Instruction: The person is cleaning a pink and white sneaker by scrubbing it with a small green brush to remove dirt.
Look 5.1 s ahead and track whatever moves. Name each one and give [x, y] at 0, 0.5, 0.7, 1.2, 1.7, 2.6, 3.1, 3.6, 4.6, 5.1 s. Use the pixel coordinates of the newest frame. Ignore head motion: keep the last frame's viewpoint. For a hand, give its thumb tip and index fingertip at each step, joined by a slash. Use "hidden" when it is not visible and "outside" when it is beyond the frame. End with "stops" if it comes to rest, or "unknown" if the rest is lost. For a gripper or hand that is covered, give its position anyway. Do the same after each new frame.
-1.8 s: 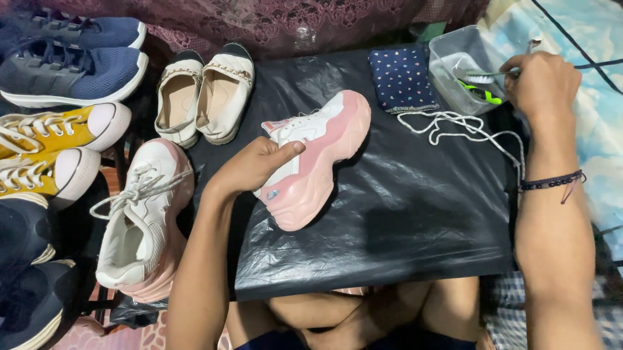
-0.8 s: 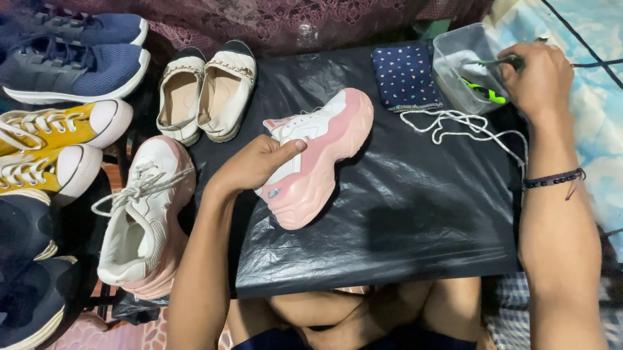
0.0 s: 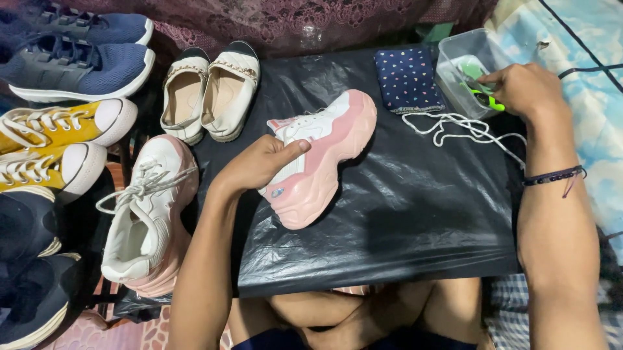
small green brush: [485, 78] [490, 60] [482, 56] [477, 56] [484, 54] [487, 55] [482, 57] [484, 52] [485, 54] [482, 58]
right hand: [504, 92]/[481, 80] [500, 54]/[494, 47] [491, 49]/[483, 48] [484, 53]/[476, 49] [496, 48]/[488, 44] [496, 45]/[489, 42] [488, 50]/[482, 46] [500, 43]/[495, 39] [499, 45]/[493, 42] [494, 55]/[493, 52]

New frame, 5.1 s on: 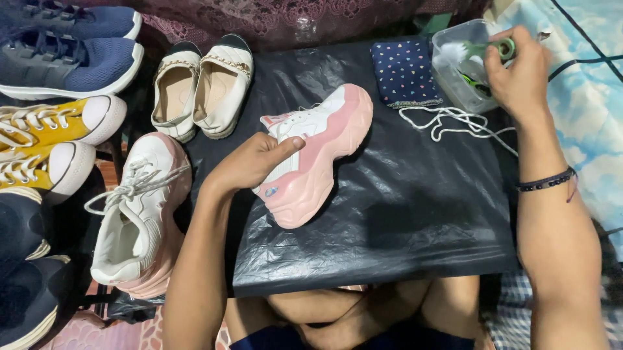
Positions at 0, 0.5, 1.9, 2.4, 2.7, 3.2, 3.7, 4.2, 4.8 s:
pink and white sneaker without laces: [316, 156] [317, 155] [300, 171] [301, 172] [300, 171] [300, 167] [300, 171] stops
small green brush: [481, 50] [502, 31] [342, 146] [347, 135] [331, 154] [339, 140] [321, 157] [318, 169] [326, 168]
left hand: [301, 142]/[261, 157] [302, 142]/[262, 156] [281, 174]/[281, 178] [287, 175]/[300, 171] [285, 175]/[299, 169] [286, 168]/[306, 158] [291, 173]/[310, 162] [298, 179]/[315, 167] [296, 176]/[318, 160]
right hand: [493, 46]/[493, 43] [522, 25]/[516, 23] [358, 158]/[340, 138] [364, 154]/[350, 135] [353, 169]/[334, 151] [356, 159]/[342, 140] [343, 174]/[322, 155] [343, 179]/[320, 166] [348, 176]/[329, 169]

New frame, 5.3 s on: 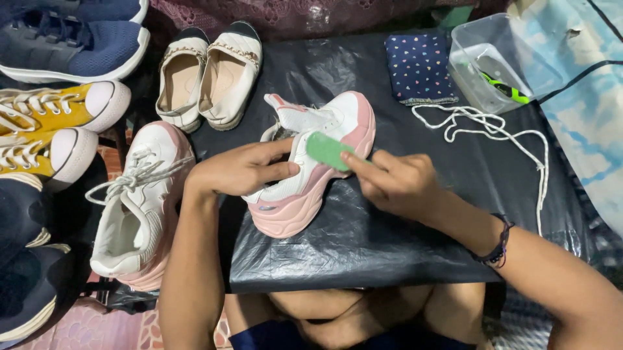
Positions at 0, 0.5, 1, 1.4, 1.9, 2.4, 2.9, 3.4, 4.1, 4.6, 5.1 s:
pink and white sneaker without laces: [310, 165] [307, 163] [307, 159] [306, 158] [306, 160] [306, 160] [305, 161] [317, 173] [318, 176] stops
small green brush: [341, 157] [336, 161] [332, 162] [330, 174] [339, 154] [333, 166] [365, 121] [388, 125] [391, 141] [396, 154] [395, 136]
left hand: [299, 165]/[321, 151] [293, 162]/[315, 149] [288, 158]/[307, 152] [285, 148]/[303, 151] [287, 150]/[300, 158] [289, 152]/[306, 156] [288, 157]/[304, 155] [303, 179]/[317, 179] [311, 191]/[294, 187] [316, 193]/[296, 191] [311, 190]/[313, 194]
right hand: [364, 171]/[343, 158] [361, 175]/[337, 159] [356, 176]/[335, 161] [347, 182]/[329, 172] [355, 166]/[341, 156] [352, 175]/[334, 164] [381, 139]/[369, 123] [408, 127]/[388, 117] [410, 161]/[379, 137] [418, 167]/[379, 142] [410, 143]/[380, 121]

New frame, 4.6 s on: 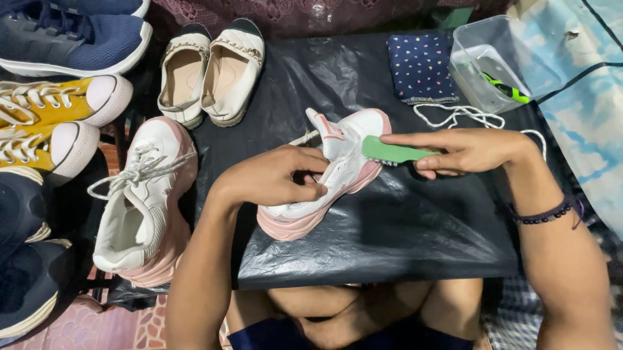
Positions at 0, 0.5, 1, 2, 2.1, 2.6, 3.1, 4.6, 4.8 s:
pink and white sneaker without laces: [324, 175] [324, 174] [323, 173] [331, 146] [324, 148] stops
small green brush: [399, 153] [399, 134] [396, 145] [393, 138] [393, 149] [384, 176] [368, 191] [384, 154] [387, 175]
left hand: [321, 190]/[303, 187] [317, 187]/[318, 191] [313, 184]/[334, 178] [283, 144]/[298, 133] [278, 134]/[296, 123] [315, 122]/[306, 137] [312, 119]/[296, 142] [313, 117]/[282, 137] [314, 119]/[287, 141]
right hand: [421, 165]/[382, 140] [414, 142]/[384, 120] [409, 153]/[381, 135] [408, 149]/[380, 133] [408, 159]/[376, 144] [393, 186]/[359, 171] [379, 197]/[356, 193] [395, 160]/[366, 144] [398, 182]/[369, 168]

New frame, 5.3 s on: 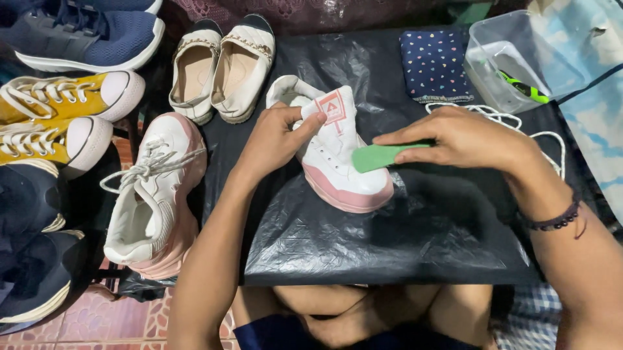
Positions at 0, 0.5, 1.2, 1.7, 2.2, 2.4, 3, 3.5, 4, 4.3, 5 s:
pink and white sneaker without laces: [329, 147] [329, 147] [330, 144] [321, 149] [311, 155] [311, 156] [315, 159] [323, 161] [328, 165] [329, 165] [334, 167]
small green brush: [389, 156] [376, 171] [401, 165] [382, 152] [352, 178] [351, 189] [337, 205] [343, 192] [346, 189] [355, 198] [384, 211]
left hand: [322, 116]/[293, 136] [320, 115]/[294, 137] [318, 115]/[294, 138] [307, 116]/[292, 137] [294, 114]/[285, 134] [296, 115]/[285, 135] [303, 121]/[296, 140] [313, 122]/[300, 145] [328, 121]/[299, 151] [326, 120]/[295, 142] [328, 123]/[294, 137]
right hand: [398, 164]/[375, 143] [386, 181]/[362, 158] [413, 177]/[385, 158] [386, 163]/[365, 141] [357, 186]/[335, 164] [356, 195]/[332, 174] [349, 212]/[334, 186] [359, 201]/[349, 187] [383, 207]/[353, 189] [396, 211]/[360, 196] [440, 223]/[390, 208]

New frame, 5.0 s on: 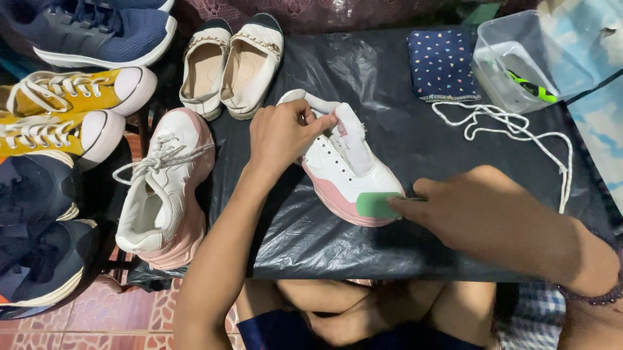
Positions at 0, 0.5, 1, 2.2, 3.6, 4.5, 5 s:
small green brush: [389, 205] [340, 162] [322, 160] [321, 147] [321, 142] [335, 153] [345, 174]
left hand: [335, 117]/[302, 131] [300, 90]/[318, 118] [298, 121]/[312, 122] [301, 127]/[316, 123] [300, 122]/[292, 126] stops
right hand: [445, 218]/[395, 202] [372, 177]/[342, 155] [350, 171]/[322, 156] [352, 164]/[320, 147] [344, 153]/[326, 143] [359, 172]/[335, 150] [386, 179]/[345, 171]

